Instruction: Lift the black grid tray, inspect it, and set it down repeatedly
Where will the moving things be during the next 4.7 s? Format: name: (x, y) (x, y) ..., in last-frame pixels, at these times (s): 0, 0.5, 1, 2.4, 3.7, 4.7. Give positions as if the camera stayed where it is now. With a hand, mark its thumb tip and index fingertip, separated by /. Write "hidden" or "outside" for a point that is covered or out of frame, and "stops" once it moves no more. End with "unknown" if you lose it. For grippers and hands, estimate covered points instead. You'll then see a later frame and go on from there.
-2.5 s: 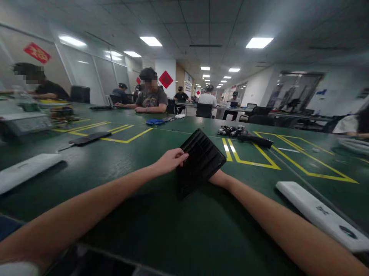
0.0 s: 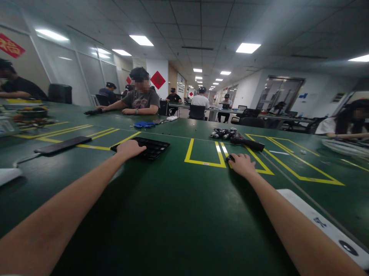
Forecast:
black grid tray: (144, 148) (141, 149) (141, 149) (147, 148) (200, 167) (201, 167)
small black block: (231, 159) (239, 162) (232, 160) (229, 159) hidden hidden
left hand: (146, 146)/(139, 148) (184, 165)/(191, 160) (202, 202)/(207, 191) (150, 149)/(142, 151) unknown
right hand: (230, 159)/(231, 155) (190, 174)/(192, 166) (229, 159)/(230, 156) (227, 161)/(228, 155) (198, 173)/(190, 163) (196, 171)/(188, 163)

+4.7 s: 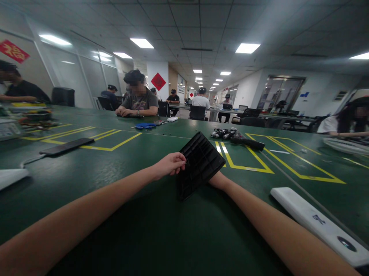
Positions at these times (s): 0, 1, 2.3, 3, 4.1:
black grid tray: (199, 165) (199, 164) (164, 141) (136, 149) (136, 149)
small black block: hidden hidden (217, 153) (236, 162) (227, 158)
left hand: (187, 164)/(185, 163) (186, 164)/(186, 163) (163, 144)/(156, 148) (163, 148)/(169, 143) (188, 173)/(194, 167)
right hand: (195, 169)/(187, 162) (196, 169)/(190, 161) (215, 158)/(216, 146) (208, 160)/(210, 151) (226, 159)/(229, 158)

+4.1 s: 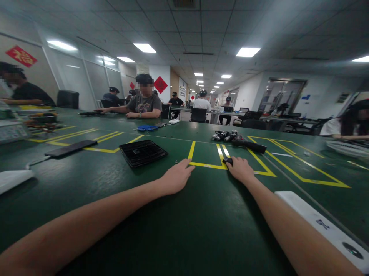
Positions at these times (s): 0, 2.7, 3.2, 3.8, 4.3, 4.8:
black grid tray: (143, 153) hidden (200, 166) stops
left hand: (190, 176)/(196, 169) (183, 156)/(180, 159) (190, 164)/(188, 164) (189, 164)/(184, 166) (191, 162)/(185, 169) (188, 162)/(186, 163)

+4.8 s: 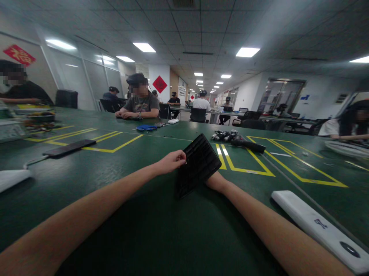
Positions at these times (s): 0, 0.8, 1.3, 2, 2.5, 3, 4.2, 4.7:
black grid tray: (198, 166) (198, 166) (181, 147) (141, 151) (141, 152) (141, 152) (143, 152) (149, 153)
small black block: hidden hidden (205, 155) (228, 159) (238, 164) (238, 164) (228, 161) (225, 161)
left hand: (186, 161)/(185, 162) (189, 167)/(187, 161) (174, 150)/(168, 150) (146, 144)/(144, 146) (186, 168)/(190, 164) (199, 197)/(203, 180) (144, 146)/(139, 149) (151, 153)/(142, 155)
right hand: (196, 172)/(190, 169) (196, 173)/(189, 163) (208, 159)/(205, 151) (226, 160)/(230, 153) (187, 176)/(190, 167) (211, 159)/(214, 151) (225, 163)/(227, 158) (225, 163)/(225, 157)

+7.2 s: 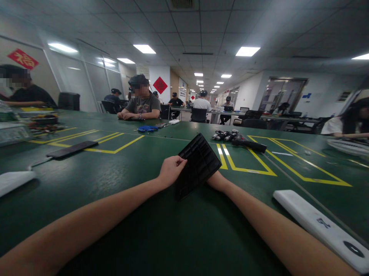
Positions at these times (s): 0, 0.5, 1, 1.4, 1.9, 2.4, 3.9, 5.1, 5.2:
black grid tray: (198, 166) (198, 165) (197, 165) (197, 165) (195, 155) hidden (139, 150) hidden hidden
left hand: (186, 161)/(185, 166) (187, 161)/(184, 166) (187, 162)/(184, 167) (182, 158)/(183, 162) (182, 158)/(178, 155) unknown
right hand: (198, 171)/(191, 162) (197, 170)/(190, 163) (197, 171)/(191, 163) (197, 171)/(191, 160) (203, 165)/(198, 156) (236, 161)/(240, 151) (235, 161)/(237, 159) (234, 161)/(234, 157) (229, 160)/(229, 154)

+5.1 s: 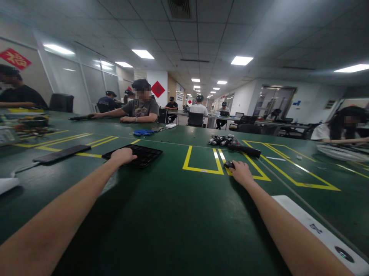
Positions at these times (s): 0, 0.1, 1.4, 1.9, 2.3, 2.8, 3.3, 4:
right hand: (231, 166)/(231, 162) (225, 165)/(225, 160) (195, 177)/(189, 166) (194, 176)/(186, 170) stops

